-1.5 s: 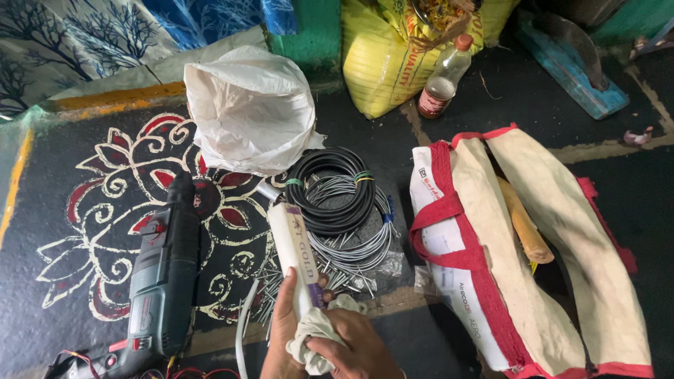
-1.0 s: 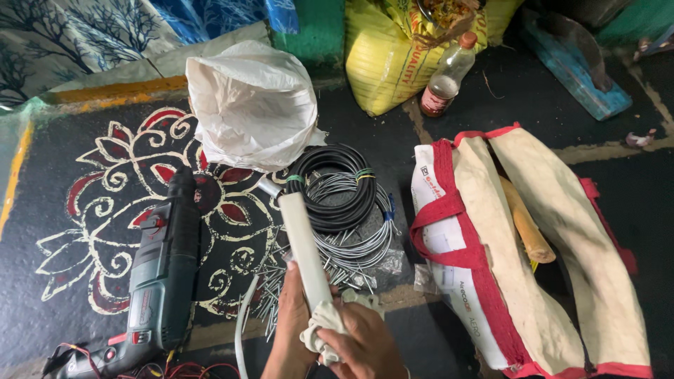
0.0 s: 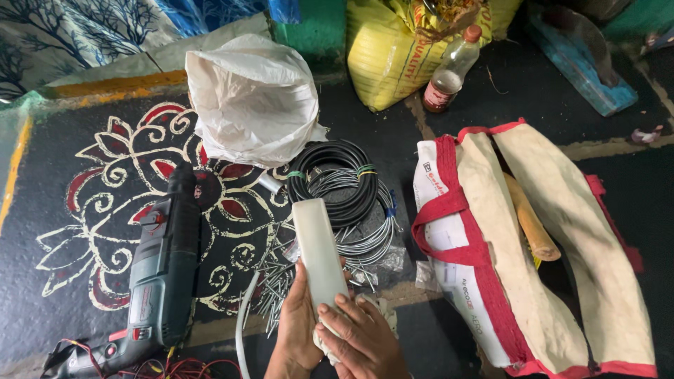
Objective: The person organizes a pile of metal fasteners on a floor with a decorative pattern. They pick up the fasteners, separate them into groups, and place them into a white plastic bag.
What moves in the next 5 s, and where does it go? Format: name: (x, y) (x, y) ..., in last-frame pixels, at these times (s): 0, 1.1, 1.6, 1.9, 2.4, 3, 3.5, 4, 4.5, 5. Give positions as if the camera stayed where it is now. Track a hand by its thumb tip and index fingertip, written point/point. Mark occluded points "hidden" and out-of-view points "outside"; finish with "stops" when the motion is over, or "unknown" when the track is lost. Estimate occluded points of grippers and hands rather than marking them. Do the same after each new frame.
long white box with purple label: (323, 272) (321, 281) (301, 267) (335, 280) (332, 283) (337, 283) (375, 305) (381, 312) (316, 282) (314, 293)
crumpled off-white rag: (353, 328) (376, 334) (322, 308) (350, 289) (363, 296) (354, 289) (392, 261) (398, 287) (347, 308) (360, 327)
left hand: (295, 265)/(339, 261) (304, 267)/(328, 273) (299, 270)/(303, 267) (333, 279)/(333, 260) (332, 272)/(329, 257) (335, 278)/(336, 264) (377, 297)/(362, 272) (362, 292)/(365, 279) (298, 267)/(311, 270) (265, 265)/(316, 248)
right hand: (335, 351)/(322, 326) (402, 315)/(387, 300) (327, 336)/(324, 297) (361, 301)/(354, 264) (372, 287)/(363, 261) (353, 314)/(354, 276) (394, 276)/(402, 238) (410, 256)/(374, 248) (329, 360)/(331, 291) (344, 340)/(329, 320)

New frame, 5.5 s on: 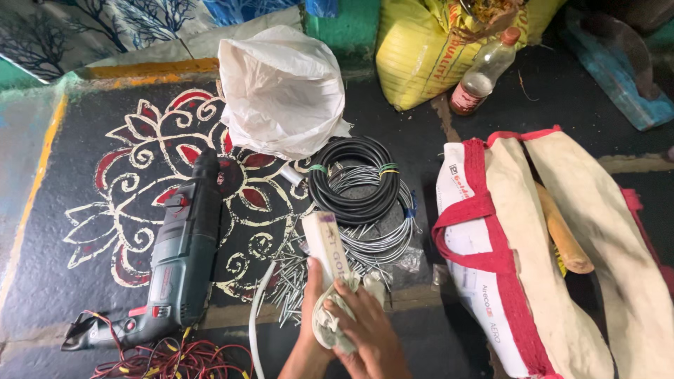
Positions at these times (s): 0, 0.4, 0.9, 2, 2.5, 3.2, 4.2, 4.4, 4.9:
long white box with purple label: (333, 274) (374, 299) (399, 312) (612, 262) (608, 259) (603, 255) stops
crumpled off-white rag: (337, 316) (374, 278) (438, 228) (417, 269) stops
cream canvas bag with red trim: (555, 258) (555, 258) (555, 258) (524, 237) (531, 236) (533, 244) (528, 237) (514, 232) (545, 247)
left hand: (306, 262)/(350, 272) (368, 288)/(380, 273) (381, 300)/(395, 286) (633, 228)/(573, 204) (605, 262)/(572, 214) outside/(430, 372) (480, 222)/(479, 215) (486, 180)/(493, 168) (527, 169)/(502, 171)
right hand: (331, 341)/(329, 302) (378, 291)/(369, 259) (443, 227)/(429, 224) (673, 253)/outside (658, 257)/(673, 258) (580, 279)/(617, 247) (650, 265)/outside (586, 247)/(606, 212) outside

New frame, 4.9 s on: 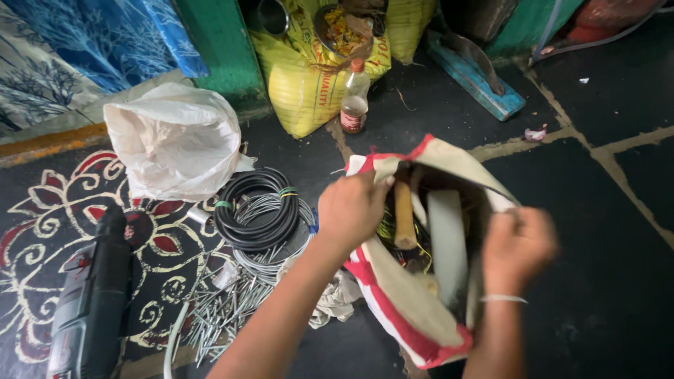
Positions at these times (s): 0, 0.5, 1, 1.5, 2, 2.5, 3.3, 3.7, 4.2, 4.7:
crumpled off-white rag: (329, 295) (329, 295) (329, 295) (329, 295) (329, 295) (306, 301) (347, 349) stops
wooden-handled hammer: (403, 211) (405, 202) (416, 228) (427, 243) (443, 268) stops
coil of black cable: (256, 208) (256, 208) (256, 208) (256, 208) (256, 208) (256, 208) (256, 208) (256, 208) (256, 214) (346, 225)
left hand: (383, 184)/(369, 188) (406, 236)/(408, 221) (434, 302)/(437, 291) (448, 344)/(461, 297) (282, 371)/(282, 324) (181, 319)/(177, 290) (224, 327)/(224, 300) (261, 292)/(244, 261) (282, 250)/(273, 218) (359, 307)/(363, 259)
right hand: (511, 211)/(508, 217) (525, 208)/(521, 214) (507, 207)/(499, 211) (498, 218)/(504, 214) (393, 255)/(395, 247) (306, 324)/(298, 286) (301, 315)/(304, 301) (304, 310)/(306, 291) (303, 286)/(305, 279) (401, 241)/(384, 232)

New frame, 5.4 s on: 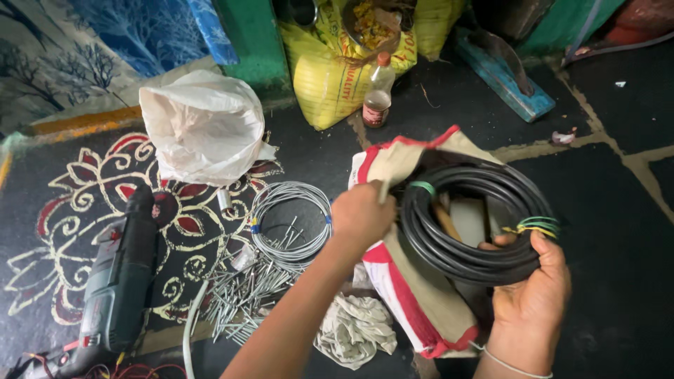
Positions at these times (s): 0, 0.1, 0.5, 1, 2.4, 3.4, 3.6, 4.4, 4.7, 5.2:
cream canvas bag with red trim: (432, 242) (433, 242) (440, 239) (441, 240) (448, 240) (437, 236) (441, 237) (437, 232) (432, 229) (439, 240)
coil of black cable: (479, 221) (484, 221) (426, 213) (431, 220) stops
coil of silver wire: (292, 223) (292, 223) (292, 223) (292, 223) (231, 175) (456, 217) (448, 218) (459, 233) (466, 243) (466, 243)
left hand: (390, 197)/(381, 195) (380, 193)/(368, 197) (383, 185)/(369, 202) (350, 197)/(346, 200) (215, 177)/(225, 187) (494, 294)/(484, 279) (490, 282)/(484, 276) (513, 293)/(513, 288) (459, 272)/(455, 215) (418, 318)/(427, 289)
right hand: (540, 235)/(527, 229) (529, 229)/(525, 224) (445, 217)/(473, 193) (453, 221)/(477, 195) (531, 269)/(538, 229) (543, 270)/(530, 227) (550, 266)/(535, 233) (550, 249)/(543, 234) (525, 229)/(530, 223) (478, 238)/(482, 228)

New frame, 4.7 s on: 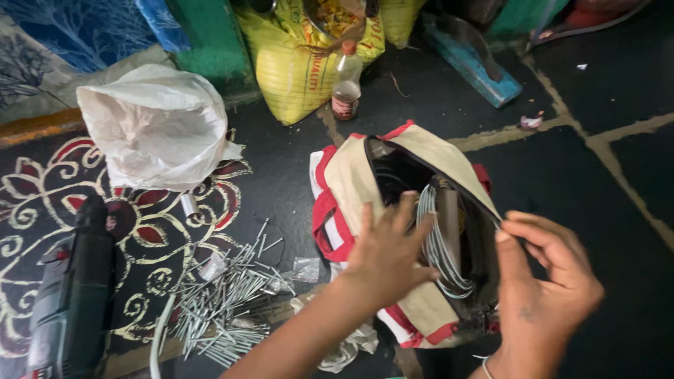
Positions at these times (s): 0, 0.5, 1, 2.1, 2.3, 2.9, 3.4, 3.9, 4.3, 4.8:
cream canvas bag with red trim: (409, 232) (423, 239) (433, 247) stops
small clear plastic packet: (306, 270) (306, 270) (301, 280) (251, 308) (251, 308) (266, 310) (451, 215) hidden hidden hidden
small clear plastic packet: hidden hidden hidden (334, 271) (316, 280) (252, 313) (441, 225) hidden hidden hidden
left hand: (438, 274)/(433, 215) (395, 329)/(404, 298) (193, 329)/(178, 295) (231, 293)/(250, 301) (228, 293)/(249, 295) (230, 292)/(263, 281) (228, 294)/(263, 279) (197, 287)/(220, 275) (146, 286)/(166, 273) (269, 331)/(251, 288)
right hand: (503, 233)/(508, 227) (455, 246)/(458, 236) (294, 275)/(296, 265) (343, 283)/(333, 268) (346, 281)/(340, 273) (259, 320)/(246, 295) (430, 219)/(442, 214) (288, 288)/(284, 281) (289, 296)/(289, 277) (292, 293)/(286, 278)

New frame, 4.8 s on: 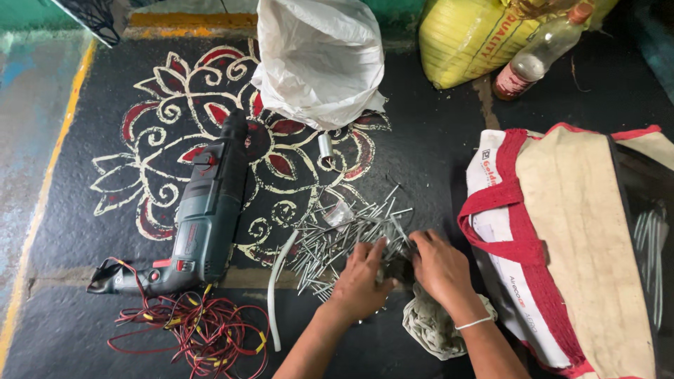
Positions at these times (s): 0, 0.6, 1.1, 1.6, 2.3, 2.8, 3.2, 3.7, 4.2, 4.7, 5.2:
pile of long metal nails: (350, 244) (366, 230) (372, 220) (385, 219) (378, 225) (370, 228) (373, 216) stops
small clear packet of screws: (409, 252) (409, 252) (409, 252) (409, 252) (409, 252) (430, 226) (408, 244) (390, 238) (388, 239) (424, 235) (412, 234)
crumpled clear pouch of fasteners: (338, 214) (337, 211) (339, 198) stops
left hand: (392, 284)/(380, 238) (340, 234)/(335, 205) (323, 261)/(308, 244) (353, 238)/(354, 203) (347, 279)/(354, 245) (357, 304)/(350, 283) (362, 272)/(359, 232) (369, 245)/(375, 240) (344, 238)/(356, 241) (376, 252)/(369, 233) (368, 245)/(367, 240)
right hand: (417, 255)/(413, 239) (358, 300)/(342, 279) (424, 238)/(412, 226) (409, 288)/(418, 285) (386, 296)/(369, 272) (430, 259)/(422, 237) (415, 251)/(413, 236) (416, 236)/(412, 238) (398, 247)/(395, 230) (425, 230)/(420, 229) (425, 231)/(419, 233)

